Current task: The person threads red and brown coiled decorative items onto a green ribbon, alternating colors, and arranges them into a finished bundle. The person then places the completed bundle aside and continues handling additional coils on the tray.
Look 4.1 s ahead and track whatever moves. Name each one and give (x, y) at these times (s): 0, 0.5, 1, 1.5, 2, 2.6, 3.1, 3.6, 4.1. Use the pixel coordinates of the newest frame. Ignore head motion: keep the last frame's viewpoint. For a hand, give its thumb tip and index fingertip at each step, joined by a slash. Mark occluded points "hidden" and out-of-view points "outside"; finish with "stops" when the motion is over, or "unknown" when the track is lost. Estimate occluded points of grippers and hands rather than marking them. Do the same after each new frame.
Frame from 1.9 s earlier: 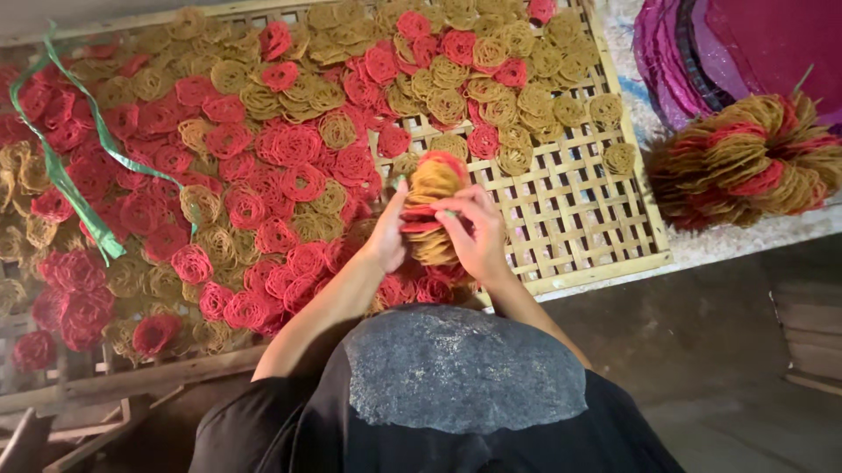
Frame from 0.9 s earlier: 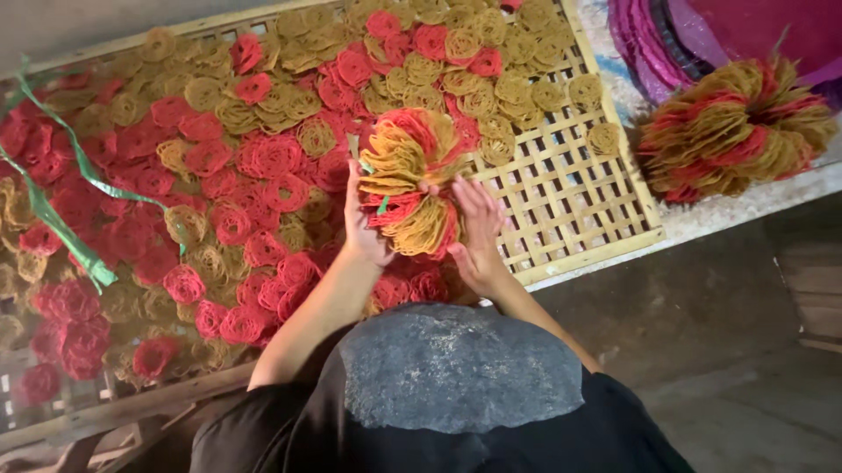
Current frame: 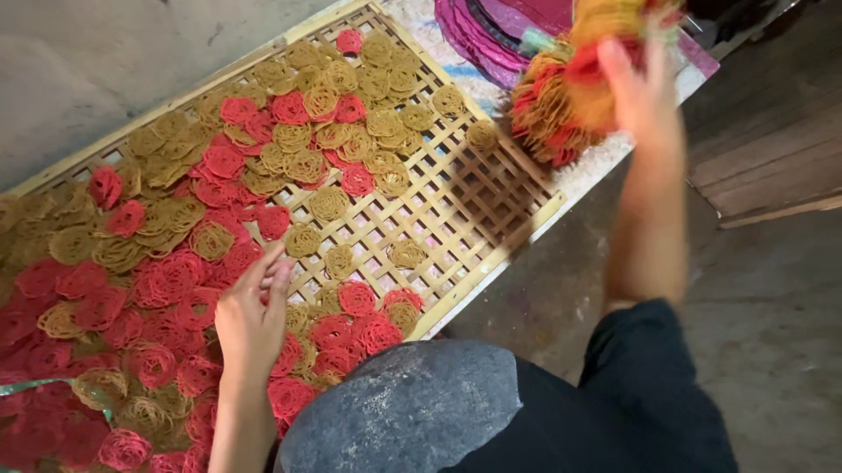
tied bundle of red and brown coils: (610, 59) (602, 56) (510, 108) stops
long green ribbon: (20, 386) (20, 386) (20, 386) (20, 386) (20, 386) outside outside outside outside
pile of loose red and brown coils: (197, 256) (197, 256) (197, 256) (125, 359) (124, 354) (176, 304) (158, 344) (247, 284) (237, 258)
left hand: (287, 266)/(280, 245) (285, 302)/(280, 285) (128, 433)/(74, 439) (179, 436)/(113, 454) outside (101, 423)/(30, 432) outside (77, 392)/(28, 385) (253, 400)/(230, 363)
right hand: (607, 54)/(606, 32) (570, 93)/(607, 25) (443, 179)/(466, 122) (271, 446)/(222, 455) (200, 470)/(167, 439) (209, 409)/(167, 381) (168, 459)/(164, 460) (173, 460)/(132, 437) (304, 342)/(291, 294)

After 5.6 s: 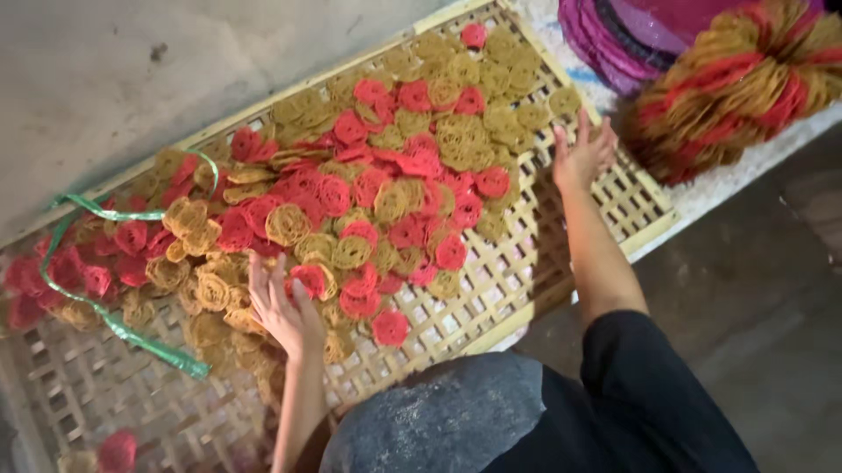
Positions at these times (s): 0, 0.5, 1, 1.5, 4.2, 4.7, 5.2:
pile of loose red and brown coils: (345, 210) (336, 215) (319, 229) (312, 230) (301, 232) stops
left hand: (300, 276)/(280, 252) (300, 249)/(264, 225) (291, 206)/(258, 187) (321, 264)/(289, 233) (347, 334)/(320, 314) (345, 296)/(319, 284) (348, 313)/(322, 308)
right hand: (551, 130)/(575, 110) (496, 103)/(492, 104) (384, 113)/(381, 87) (386, 214)/(372, 170) unknown

